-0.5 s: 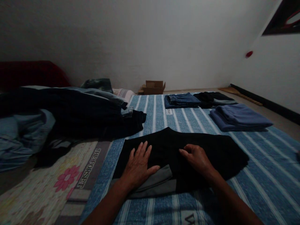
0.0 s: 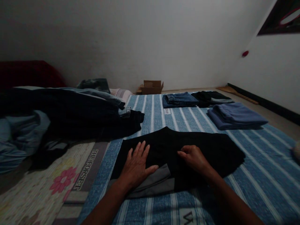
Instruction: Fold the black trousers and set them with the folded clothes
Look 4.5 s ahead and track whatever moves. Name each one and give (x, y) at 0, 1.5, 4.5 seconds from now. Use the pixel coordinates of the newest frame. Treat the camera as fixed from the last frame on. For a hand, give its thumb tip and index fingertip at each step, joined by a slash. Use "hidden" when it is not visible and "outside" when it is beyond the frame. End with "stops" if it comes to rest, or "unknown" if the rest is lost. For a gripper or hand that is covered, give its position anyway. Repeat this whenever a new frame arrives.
black trousers with grey panel: (176, 161) (169, 158) (151, 166)
left hand: (156, 165)/(149, 147) (151, 159)/(141, 143) (152, 180)/(152, 160)
right hand: (178, 151)/(182, 159) (165, 178)/(167, 153) (141, 148)/(142, 145)

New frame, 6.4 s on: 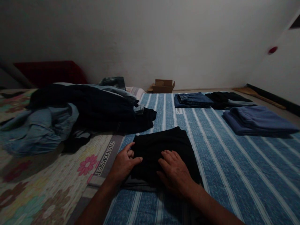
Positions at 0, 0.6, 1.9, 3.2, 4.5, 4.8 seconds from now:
black trousers with grey panel: (160, 157) (168, 157) (167, 153) (161, 159) stops
left hand: (142, 157)/(136, 143) (154, 143)/(155, 135) (185, 129)/(181, 128) (157, 152)/(159, 144) (157, 160)/(157, 144) (158, 161)/(157, 145)
right hand: (159, 172)/(157, 163) (152, 180)/(151, 161) (149, 179)/(149, 160) (149, 183)/(149, 162) (163, 158)/(167, 143) (160, 160)/(164, 143)

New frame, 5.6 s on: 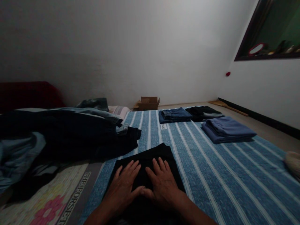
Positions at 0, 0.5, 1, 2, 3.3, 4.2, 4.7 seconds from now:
black trousers with grey panel: (145, 181) (145, 181) (145, 181) (145, 181) (141, 189) (144, 188) (145, 188)
left hand: (141, 186)/(142, 166) (141, 185)/(141, 166) (139, 182)/(140, 168) (124, 195)/(122, 181) (124, 192)/(116, 188) (120, 197)/(116, 186) (122, 194)/(124, 187)

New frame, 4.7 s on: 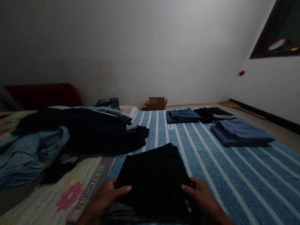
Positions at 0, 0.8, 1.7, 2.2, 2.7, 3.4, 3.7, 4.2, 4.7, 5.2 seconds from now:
black trousers with grey panel: (153, 182) (163, 164) (183, 113) (183, 109) (184, 113) (184, 112) (183, 116) stops
left hand: (132, 185)/(133, 179) (144, 166)/(141, 154) (172, 111)/(170, 112) (175, 109)/(171, 107) (175, 112)/(170, 111) (178, 113)/(174, 111) (178, 116)/(174, 112) (177, 140)/(176, 137) (165, 171)/(165, 166) (163, 172)/(165, 171)
right hand: (181, 185)/(180, 185) (191, 164)/(185, 158) (196, 112)/(197, 112) (197, 109)/(196, 108) (199, 112)/(199, 112) (186, 112)/(188, 112) (185, 117)/(187, 116) (185, 148)/(183, 147) (172, 176)/(170, 172) (172, 181)/(170, 172)

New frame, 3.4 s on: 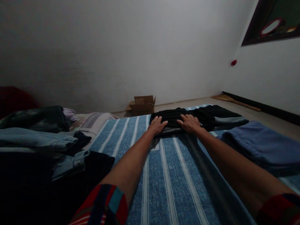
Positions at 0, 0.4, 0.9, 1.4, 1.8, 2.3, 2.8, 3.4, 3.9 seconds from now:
navy garment with small white logo: (24, 176) (24, 176) (24, 176) (24, 176) (24, 176) (24, 176) (24, 176) (24, 176) outside
left hand: (167, 121)/(161, 117) (166, 127)/(160, 120) (164, 180)/(163, 171) outside outside outside outside outside outside
right hand: (177, 120)/(181, 118) (177, 129)/(180, 125) (180, 202)/(177, 192) outside outside outside outside outside outside

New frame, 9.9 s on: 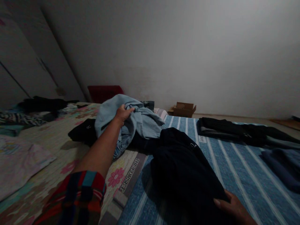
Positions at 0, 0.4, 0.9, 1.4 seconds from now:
left hand: (132, 104)/(129, 103) (146, 125)/(145, 122) (169, 148)/(164, 148) (166, 153)/(164, 143)
right hand: (214, 198)/(204, 189) (214, 197)/(204, 188) (217, 194)/(205, 186) (222, 193)/(215, 203)

